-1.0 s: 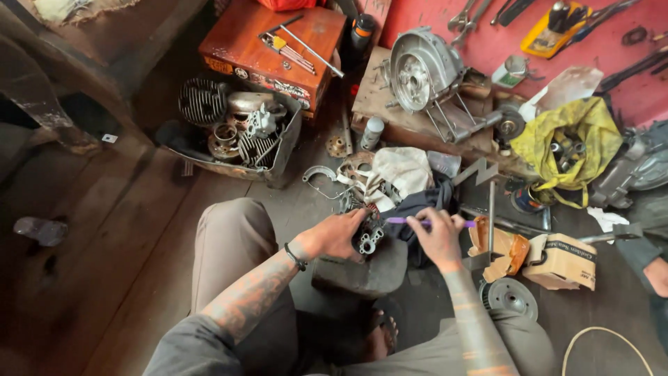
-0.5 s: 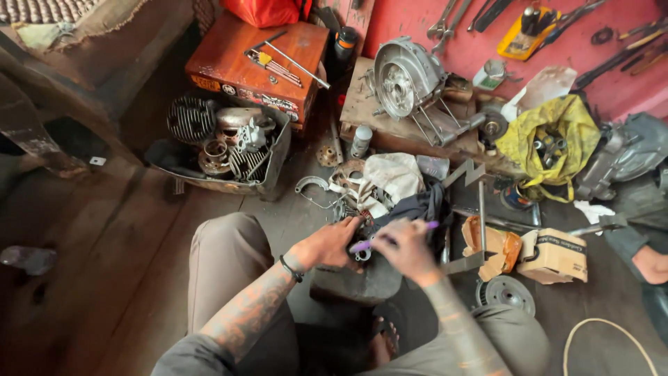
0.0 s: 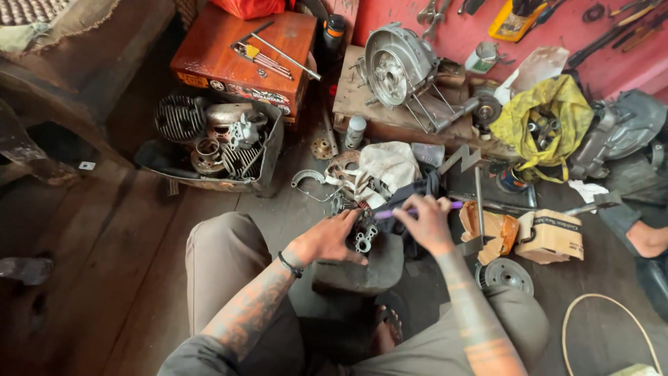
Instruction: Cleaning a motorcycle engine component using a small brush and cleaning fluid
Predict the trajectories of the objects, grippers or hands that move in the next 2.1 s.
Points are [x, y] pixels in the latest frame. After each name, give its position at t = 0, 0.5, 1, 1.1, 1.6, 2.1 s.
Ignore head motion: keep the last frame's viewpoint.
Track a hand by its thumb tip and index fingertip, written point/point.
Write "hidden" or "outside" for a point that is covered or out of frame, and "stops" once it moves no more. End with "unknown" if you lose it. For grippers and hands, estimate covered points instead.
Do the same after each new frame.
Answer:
purple toothbrush: [415, 211] [385, 225] [404, 212] [387, 222] [401, 216] [400, 214]
right hand: [388, 214]/[399, 212] [368, 227]/[378, 225] [381, 217]/[392, 214] [372, 223]/[382, 221] [381, 221]/[390, 218] [380, 219]/[389, 218]

